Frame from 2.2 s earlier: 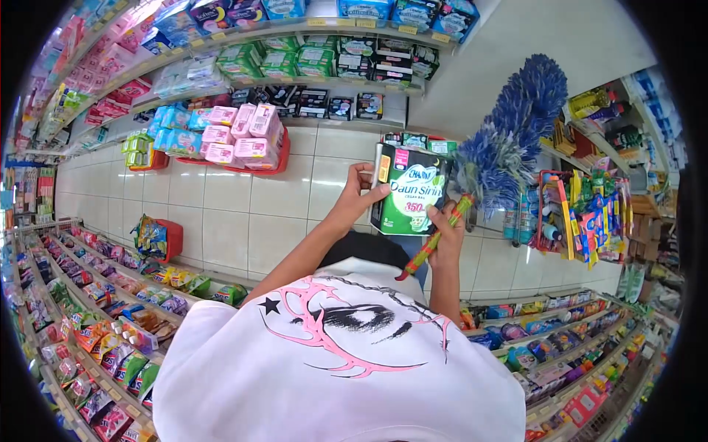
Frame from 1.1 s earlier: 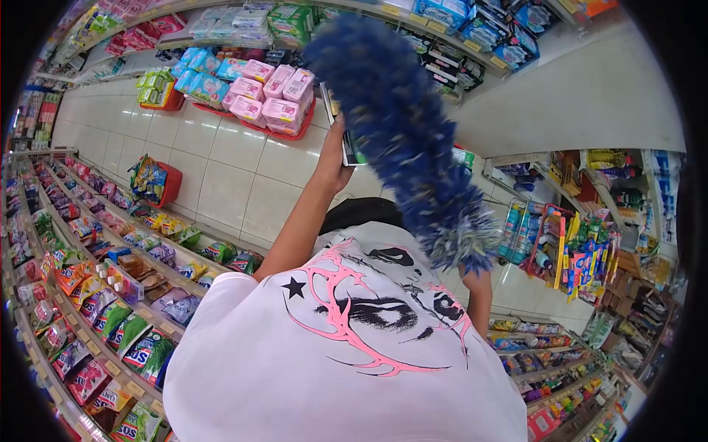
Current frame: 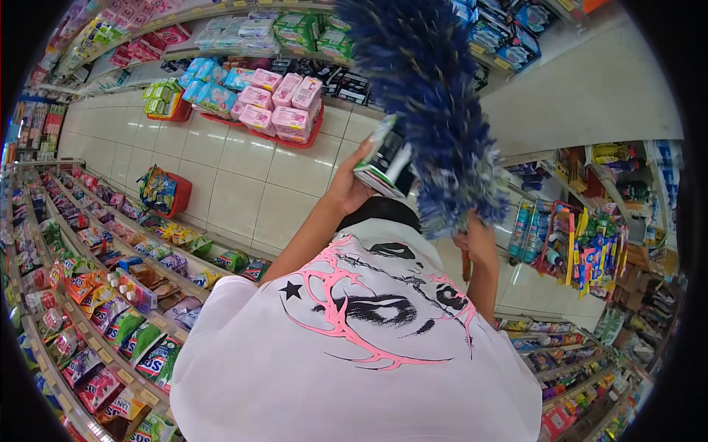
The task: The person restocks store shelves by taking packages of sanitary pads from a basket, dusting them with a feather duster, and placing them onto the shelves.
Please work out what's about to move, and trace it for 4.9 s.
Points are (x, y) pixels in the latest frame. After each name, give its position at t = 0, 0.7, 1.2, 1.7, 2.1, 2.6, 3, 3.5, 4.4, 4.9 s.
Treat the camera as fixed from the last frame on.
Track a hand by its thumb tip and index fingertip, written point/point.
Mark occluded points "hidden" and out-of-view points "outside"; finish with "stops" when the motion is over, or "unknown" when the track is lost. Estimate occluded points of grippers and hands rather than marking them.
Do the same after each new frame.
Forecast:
blue feather duster: (434, 110) (450, 136) (495, 121) (498, 135) (377, 188) (461, 153) (507, 141) (493, 130) (428, 161) (501, 144)
green and black Charm pad pack: (387, 160) (350, 132) (408, 159) (395, 149) (388, 111) (361, 127) (416, 161) (407, 164) (348, 151) (398, 161)
left hand: (367, 145)/(384, 141) (317, 145)/(350, 131) (368, 145)/(397, 146) (345, 138)/(371, 131) (342, 136)/(361, 126) (312, 133)/(342, 119) (358, 142)/(389, 139) (358, 151)/(385, 148) (307, 153)/(336, 137) (342, 152)/(388, 154)
right hand: (459, 218)/(460, 222) (484, 229)/(485, 235) (465, 174)/(464, 178) (481, 194)/(474, 211) (451, 275)/(452, 254) (476, 251)/(478, 247) (468, 197)/(472, 202) (471, 184)/(469, 192) (463, 236)/(466, 244) (453, 196)/(467, 180)

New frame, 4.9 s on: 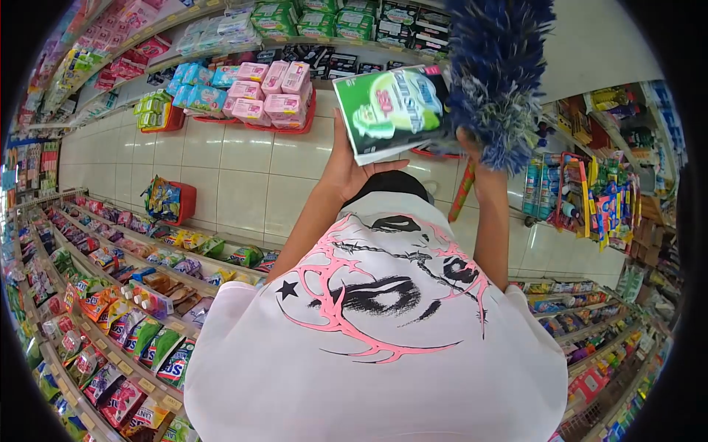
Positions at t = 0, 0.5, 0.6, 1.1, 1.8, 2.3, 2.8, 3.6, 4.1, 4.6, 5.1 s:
blue feather duster: (496, 83) (477, 83) (426, 89) (408, 120) (463, 90) (467, 98) (515, 117) (498, 109) (482, 135) stops
green and black Charm pad pack: (393, 113) (378, 115) (348, 111) (311, 123) (401, 128) (412, 121) (458, 101) (450, 124) (433, 32) stops
left hand: (333, 111)/(381, 109) (324, 120)/(354, 103) (308, 120)/(333, 103) (278, 132)/(303, 112) (372, 111)/(366, 94) (399, 80)/(415, 92) (454, 92)/(456, 95) (448, 107)/(436, 96) (434, 26)/(423, 19) (443, 25)/(420, 20) (437, 22)/(421, 20)
right hand: (457, 142)/(468, 125) (464, 159)/(468, 145) (467, 186)/(470, 165) (458, 204)/(458, 185) (465, 127)/(449, 141) (470, 120)/(454, 127) (520, 130)/(504, 133) (475, 130)/(477, 128) (465, 152)/(465, 152) stops

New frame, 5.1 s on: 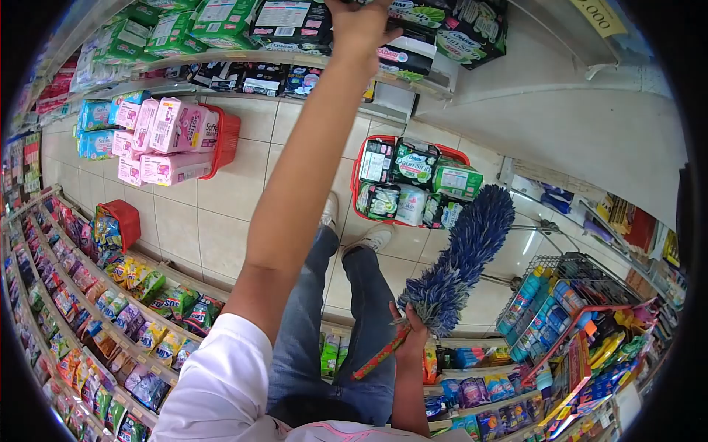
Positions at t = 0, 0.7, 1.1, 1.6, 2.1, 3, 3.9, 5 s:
blue feather duster: (456, 267) (452, 277) (435, 305) (396, 321) (448, 315) outside hidden outside
green and black Charm pad pack: (400, 10) (387, 27) (383, 3) hidden hidden hidden hidden hidden
green and black Charm pad pack: (445, 212) (445, 212) (445, 212) (454, 215) (429, 278) outside outside (113, 439)
left hand: outside outside (381, 192)/(382, 192) (452, 217)/(437, 196) (416, 280)/(412, 256) outside/(102, 405) (93, 432)/(111, 423) (93, 396)/(103, 410)
right hand: (411, 306)/(414, 301) (409, 315)/(414, 309) (399, 333)/(396, 334) (374, 343)/(373, 345) (405, 352)/(402, 348) outside outside outside

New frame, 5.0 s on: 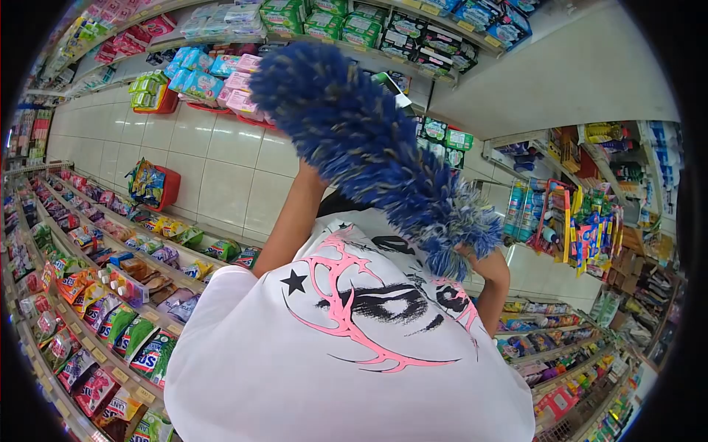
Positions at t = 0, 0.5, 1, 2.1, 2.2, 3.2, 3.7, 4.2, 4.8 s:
blue feather duster: (376, 160) (469, 129) (503, 106) (380, 144) (405, 128) (345, 154) (429, 119) (475, 116) (479, 103)
green and black Charm pad pack: (387, 94) (340, 119) (401, 148) (321, 156) (324, 128) (349, 72) (315, 100) (348, 119) (391, 148)
left hand: (308, 118)/(344, 109) (280, 121)/(325, 106) (340, 122)/(380, 123) (294, 118)/(332, 104) (284, 118)/(327, 102) (300, 115)/(334, 100) (269, 112)/(317, 89) (314, 124)/(353, 112) (344, 122)/(364, 115)
right hand: (452, 248)/(457, 234) (476, 205)/(486, 202) (457, 162)/(470, 147) (446, 234)/(453, 220) (455, 225)/(462, 213) (435, 234)/(444, 216) (461, 209)/(467, 203) (469, 188)/(475, 179) (451, 162)/(459, 147)

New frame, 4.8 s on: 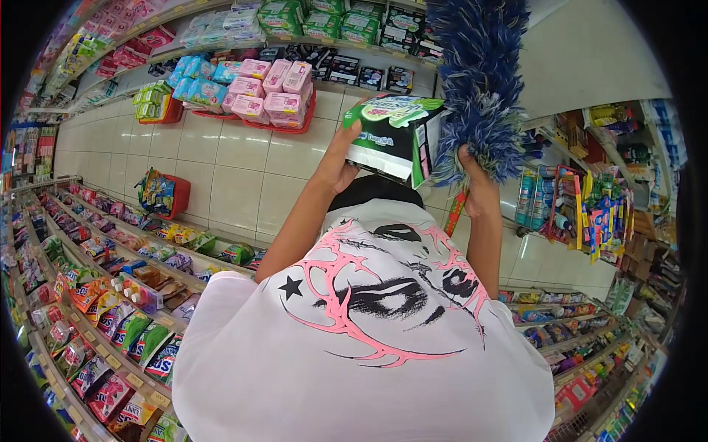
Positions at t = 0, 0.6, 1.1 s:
blue feather duster: (481, 88) (379, 141) (497, 102)
green and black Charm pad pack: (396, 137) (380, 118) (366, 103)
left hand: (348, 115)/(368, 109) (315, 113)/(340, 110) (318, 108)/(334, 97)
right hand: (458, 149)/(464, 134) (464, 231)/(467, 214) (490, 175)/(491, 167)

